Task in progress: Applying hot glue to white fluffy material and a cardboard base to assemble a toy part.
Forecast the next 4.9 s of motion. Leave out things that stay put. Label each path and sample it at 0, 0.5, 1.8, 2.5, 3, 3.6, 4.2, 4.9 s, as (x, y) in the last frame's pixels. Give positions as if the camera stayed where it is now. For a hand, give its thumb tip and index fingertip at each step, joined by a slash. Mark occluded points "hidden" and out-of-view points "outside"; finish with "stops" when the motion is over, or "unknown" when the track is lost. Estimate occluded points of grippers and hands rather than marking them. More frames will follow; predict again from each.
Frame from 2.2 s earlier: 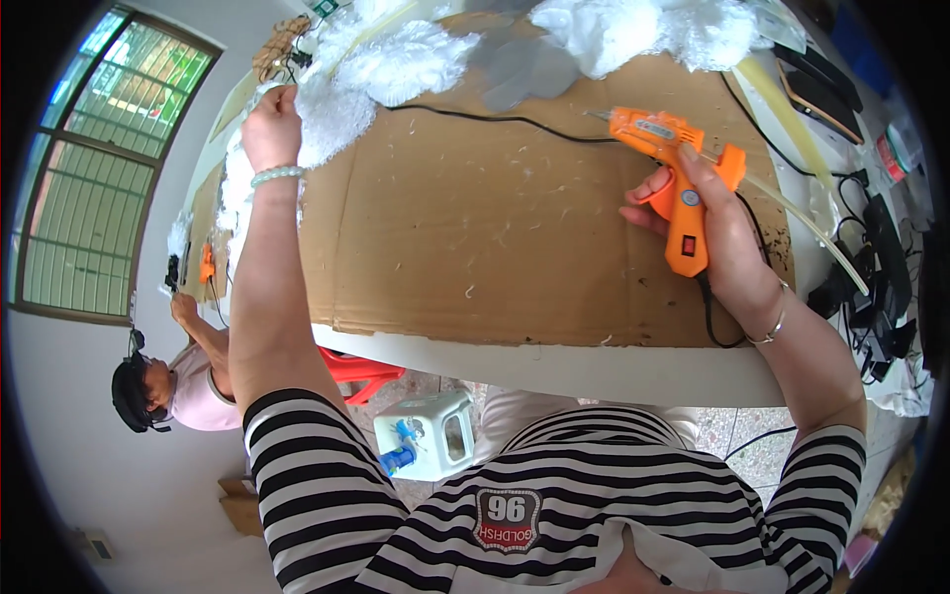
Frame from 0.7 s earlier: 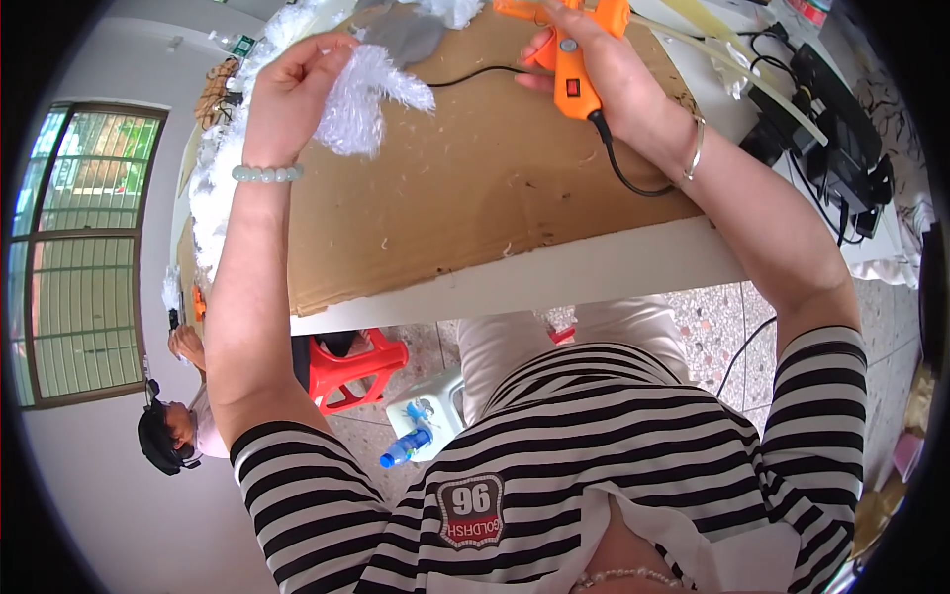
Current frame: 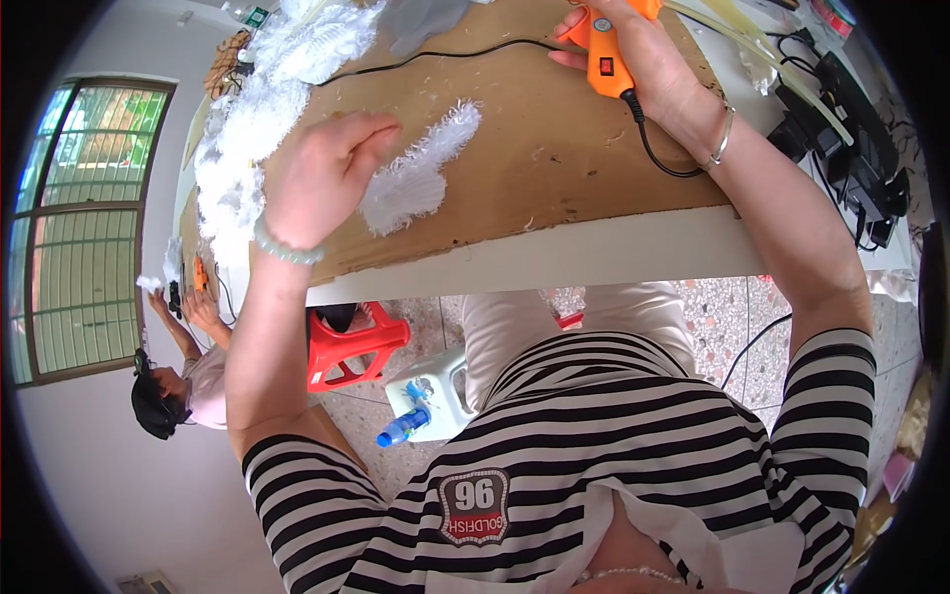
orange hot glue gun: (606, 21) (601, 25) (604, 26) (603, 25) (601, 20) (602, 22) (547, 33) (431, 70)
white fluffy fabric piece: (417, 172) (426, 163) (426, 153) (368, 167) (386, 138) (394, 147) (404, 140) (376, 157)
left hand: (392, 139)/(387, 120) (426, 130)/(435, 112) (397, 113)/(404, 93) (364, 165)/(357, 132) (387, 146)/(382, 137) (384, 131)/(387, 127) (410, 152)/(391, 121) (432, 193)/(417, 164)
right hand: outside/(571, 5) outside/(562, 7) outside/(564, 9) outside/(585, 17) outside/(587, 21) outside/(593, 25) (508, 1)/(498, 36) (395, 56)/(397, 77)

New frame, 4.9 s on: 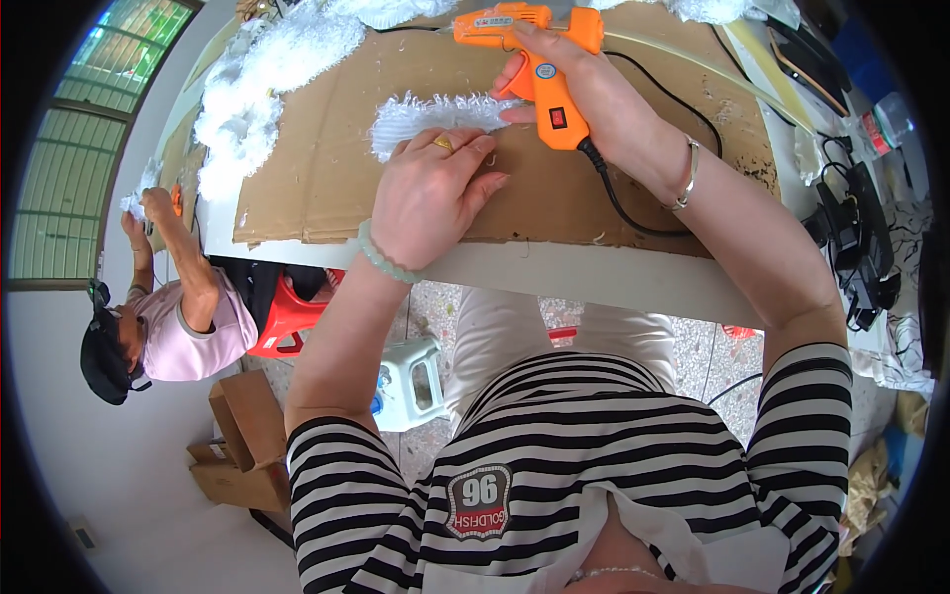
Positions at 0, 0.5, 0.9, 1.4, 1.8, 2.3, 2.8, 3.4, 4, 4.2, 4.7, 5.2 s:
orange hot glue gun: (545, 56) (547, 26) (519, 40) (474, 55) (439, 53) (437, 30) (582, 4) (781, 75) (753, 97) (759, 98) (737, 83) (722, 116)
white fluffy fabric piece: (438, 122) (436, 122) (436, 122) (436, 122) (436, 122) (436, 122) (436, 122) (449, 111) (536, 160) stops
left hand: (496, 178)/(489, 143) (495, 170)/(494, 146) (497, 167)/(501, 145) (502, 171)/(499, 153) (495, 173)/(496, 151) (495, 176)/(495, 155) (494, 161)/(503, 135) (481, 122)/(486, 109) (528, 107)/(538, 89) (511, 168)/(503, 129) (593, 188)/(588, 176) (480, 124)/(464, 113)
right hand: (522, 27)/(499, 48) (519, 1)/(501, 16) (495, 14)/(480, 36) (448, 40)/(438, 61) (418, 23)/(402, 48) (408, 4)/(393, 27) outside (785, 33)/(741, 28) (764, 37)/(724, 40) (773, 46)/(729, 52) (740, 47)/(702, 48) (718, 79)/(676, 106)

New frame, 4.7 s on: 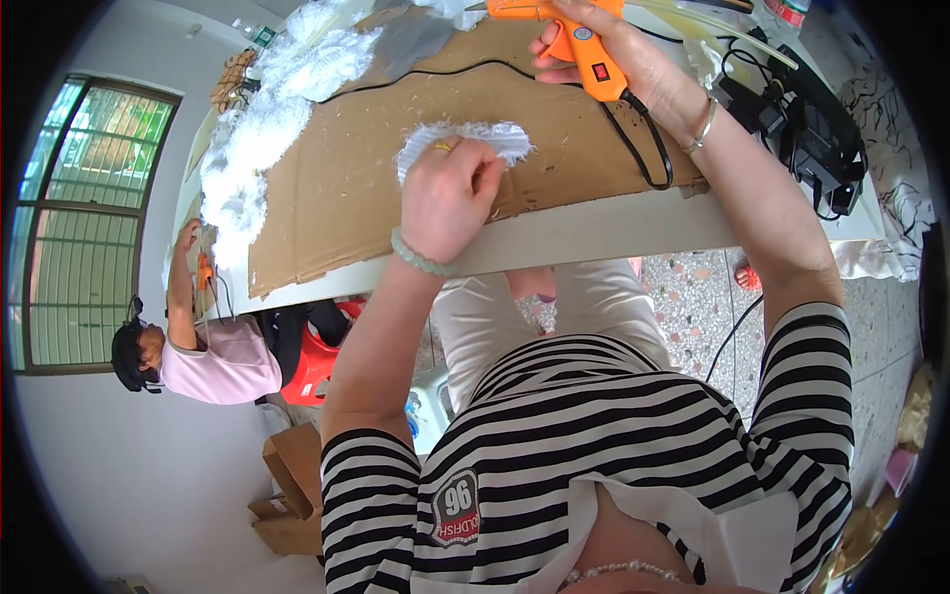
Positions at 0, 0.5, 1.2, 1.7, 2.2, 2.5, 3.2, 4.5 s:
orange hot glue gun: (579, 27) (545, 62) (539, 71) (543, 62) (553, 66) (549, 61) (553, 63) (571, 109)
left hand: (492, 174)/(481, 165) (389, 156)/(379, 151) (368, 190)/(359, 184) (437, 160)/(451, 147) (433, 159)/(436, 133) (352, 80)/(360, 78) (351, 73)/(366, 62) (400, 72)/(426, 99)
right hand: outside/(539, 14) (522, 35)/(511, 76) (520, 49)/(509, 79) (526, 37)/(524, 75) (537, 41)/(533, 78) (536, 35)/(530, 75) (540, 40)/(534, 76) (604, 118)/(580, 92)

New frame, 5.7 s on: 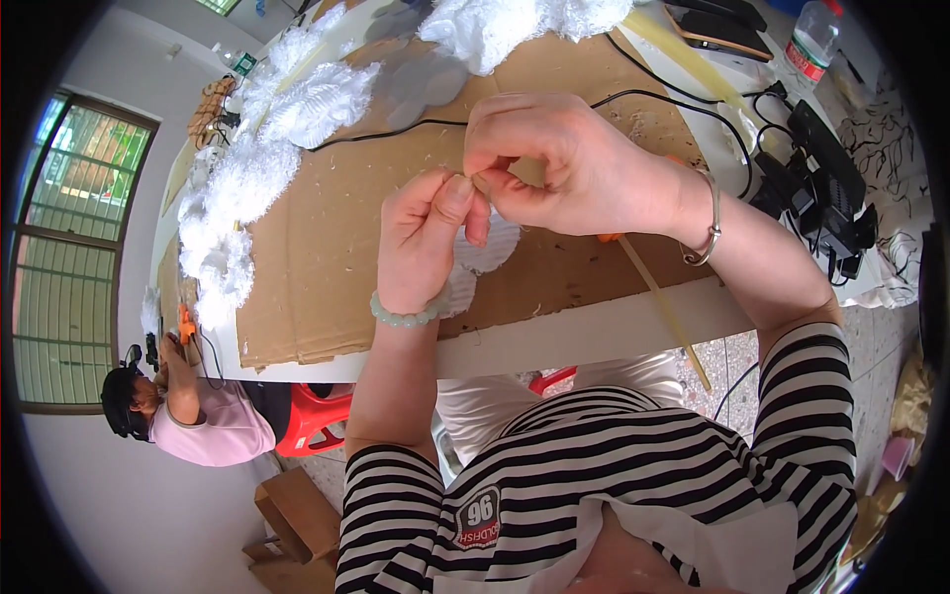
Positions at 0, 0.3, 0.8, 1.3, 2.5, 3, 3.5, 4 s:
left hand: (461, 176)/(479, 212) (443, 174)/(468, 208) (405, 169)/(436, 172) (445, 174)/(458, 148) (429, 176)/(416, 127) (317, 166)/(319, 146) (390, 83)/(383, 77) (388, 71)/(378, 66)
right hand: (502, 185)/(496, 177) (486, 181)/(478, 172) (540, 104)/(531, 104) (481, 164)/(469, 149) (496, 152)/(479, 152) (527, 113)/(528, 130) (574, 5)/(562, 15) unknown

